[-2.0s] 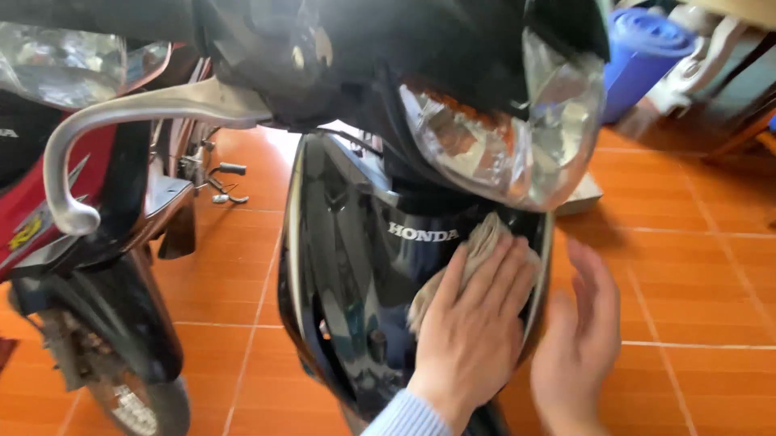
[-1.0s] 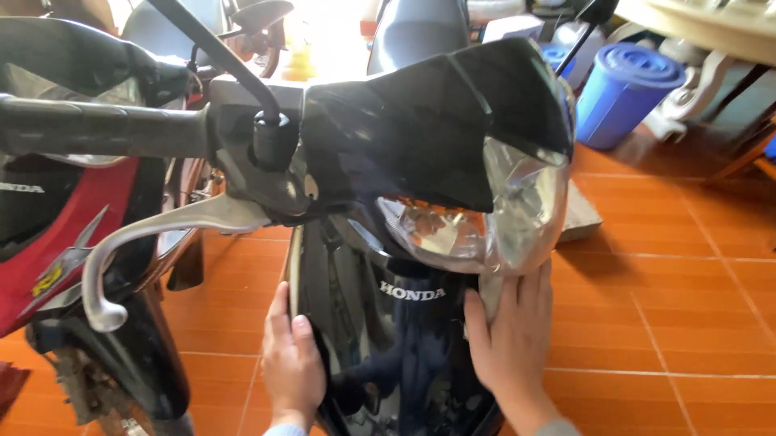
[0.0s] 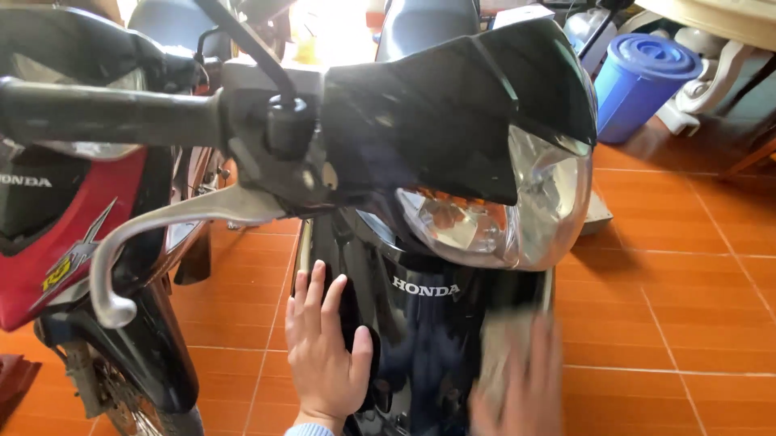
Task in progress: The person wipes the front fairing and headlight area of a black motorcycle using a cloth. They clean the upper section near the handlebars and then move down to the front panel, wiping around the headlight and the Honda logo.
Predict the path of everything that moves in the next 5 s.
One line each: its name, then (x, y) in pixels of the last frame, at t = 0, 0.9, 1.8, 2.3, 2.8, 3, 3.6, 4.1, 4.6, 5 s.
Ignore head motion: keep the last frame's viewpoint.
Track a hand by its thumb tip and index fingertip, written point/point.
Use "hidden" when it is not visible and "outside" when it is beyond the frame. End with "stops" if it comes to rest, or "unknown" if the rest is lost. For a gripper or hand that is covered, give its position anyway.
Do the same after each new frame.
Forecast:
beige cleaning cloth: (512, 361) (507, 423) (494, 319) (474, 357) (514, 346) (501, 368) (514, 303) (512, 317) (511, 319) (487, 403)
right hand: (476, 387)/(510, 328) (527, 361)/(559, 337) (461, 331)/(494, 273) (442, 382)/(465, 325) (482, 364)/(518, 312) (465, 398)/(499, 339) (505, 279)/(527, 233) (491, 308)/(523, 262) (487, 317)/(521, 266) (450, 414)/(486, 369)

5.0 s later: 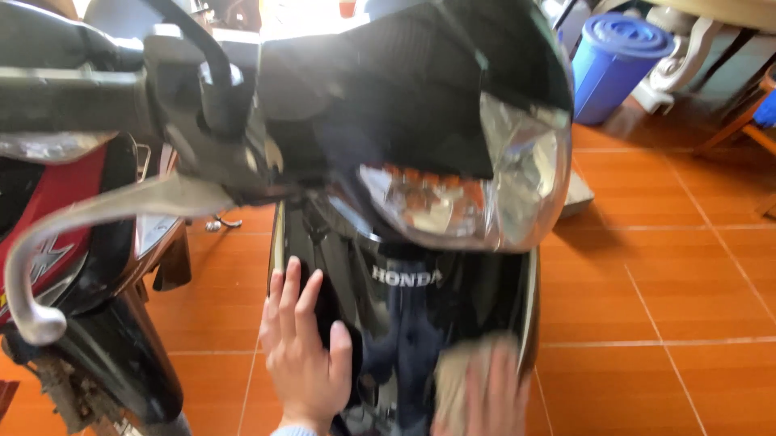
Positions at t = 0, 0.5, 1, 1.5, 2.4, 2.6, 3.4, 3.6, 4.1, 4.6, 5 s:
beige cleaning cloth: (475, 390) (460, 363) (463, 361) (484, 367) (489, 392) (508, 288) (381, 351) (371, 337) (380, 349) (315, 261) (325, 309)
left hand: (337, 327)/(318, 276) (336, 325)/(317, 274) (336, 325)/(319, 275) (336, 326)/(319, 274) (334, 326)/(319, 278) (337, 325)/(321, 276) (325, 324)/(317, 275) (311, 323)/(315, 273) (294, 313)/(307, 285) (384, 271)/(328, 217) (394, 332)/(346, 276)
right hand: (439, 404)/(473, 356) (418, 393)/(459, 334) (424, 386)/(466, 323) (448, 393)/(483, 327) (448, 416)/(493, 359) (498, 275)/(529, 227) (344, 393)/(346, 326) (368, 390)/(352, 328) (468, 315)/(486, 264) stops

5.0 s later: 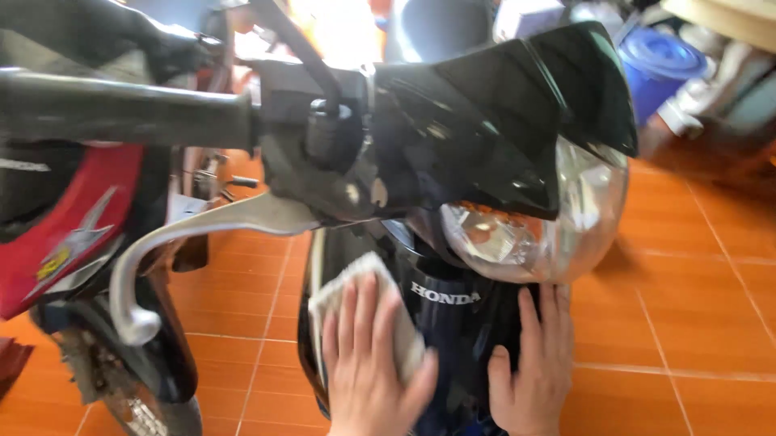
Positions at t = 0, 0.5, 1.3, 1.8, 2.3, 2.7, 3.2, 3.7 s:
beige cleaning cloth: (364, 321) (359, 325) (367, 335) (370, 335) (359, 306) (350, 288) (362, 338) (359, 333)
left hand: (431, 351)/(393, 293) (417, 354)/(385, 293) (423, 390)/(407, 322) (416, 370)/(409, 317) (333, 353)/(313, 325) (398, 319)/(373, 268) (410, 359)/(387, 300) (399, 346)/(379, 297)

